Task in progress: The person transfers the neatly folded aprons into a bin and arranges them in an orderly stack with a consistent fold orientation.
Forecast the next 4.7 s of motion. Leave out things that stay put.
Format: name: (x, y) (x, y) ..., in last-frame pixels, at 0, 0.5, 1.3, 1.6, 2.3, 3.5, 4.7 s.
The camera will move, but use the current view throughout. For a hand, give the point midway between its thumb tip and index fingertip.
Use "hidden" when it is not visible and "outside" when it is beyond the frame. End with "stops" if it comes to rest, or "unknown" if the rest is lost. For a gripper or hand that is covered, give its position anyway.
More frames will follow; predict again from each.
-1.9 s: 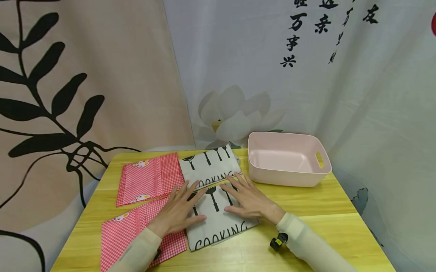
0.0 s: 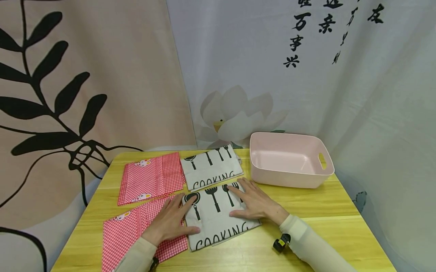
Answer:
right hand: (224, 199) (224, 198) (226, 198) (226, 198) (231, 192) (232, 200) (232, 194)

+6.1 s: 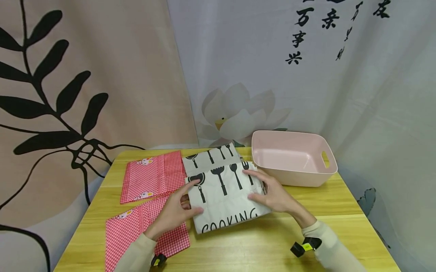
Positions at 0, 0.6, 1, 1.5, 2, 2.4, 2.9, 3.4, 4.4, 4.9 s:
white folded apron with utensil print: (227, 197) (235, 191) (239, 189) (245, 185) (249, 182) (253, 179) (259, 177) (263, 173) (270, 168) (272, 164)
left hand: (198, 195) (204, 188) (209, 185) (215, 181) (219, 177) (223, 173) (229, 169) (234, 166) (242, 160) (244, 157)
right hand: (241, 184) (249, 178) (254, 176) (260, 173) (265, 171) (269, 168) (274, 166) (279, 164) (285, 158) (287, 155)

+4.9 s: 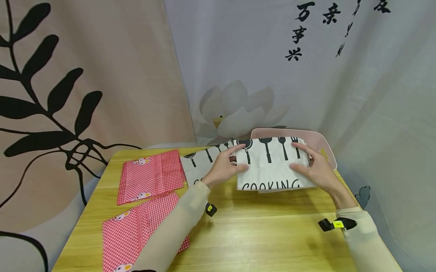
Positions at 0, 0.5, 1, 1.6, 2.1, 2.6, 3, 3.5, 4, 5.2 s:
white folded apron with utensil print: (272, 163) (274, 160) (276, 156) (279, 152) (282, 149) (286, 147) (289, 145) (292, 146) (290, 150) (286, 160)
left hand: (243, 156) (245, 152) (246, 147) (250, 142) (253, 140) (257, 137) (258, 135) (262, 136) (262, 141) (271, 147)
right hand: (287, 153) (288, 150) (290, 147) (293, 144) (296, 142) (300, 140) (301, 137) (304, 138) (302, 142) (293, 147)

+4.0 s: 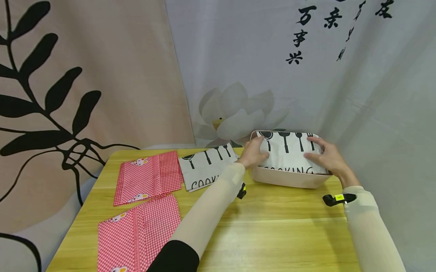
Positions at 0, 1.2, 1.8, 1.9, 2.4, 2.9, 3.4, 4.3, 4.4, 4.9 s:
white folded apron with utensil print: (290, 153) (285, 163) stops
left hand: (261, 144) (270, 150) (263, 155) (262, 157) (255, 160) unknown
right hand: (301, 146) (293, 150) (289, 153) (287, 154) (278, 158) (267, 160) (252, 160) (230, 162) unknown

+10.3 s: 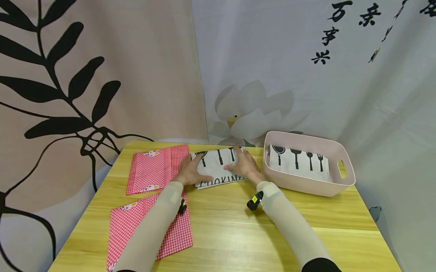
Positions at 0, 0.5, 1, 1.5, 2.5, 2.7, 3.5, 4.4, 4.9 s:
white folded apron with utensil print: (221, 168) (221, 167) (220, 168) (219, 167) (210, 168) (210, 165) (227, 161) (248, 160) (256, 159)
left hand: (203, 165) (205, 165) (203, 166) (201, 166) (191, 163) (191, 161) (207, 155) (229, 152) (236, 151)
right hand: (225, 155) (225, 155) (225, 155) (224, 154) (220, 155) (222, 153) (243, 150) (267, 150) (275, 150)

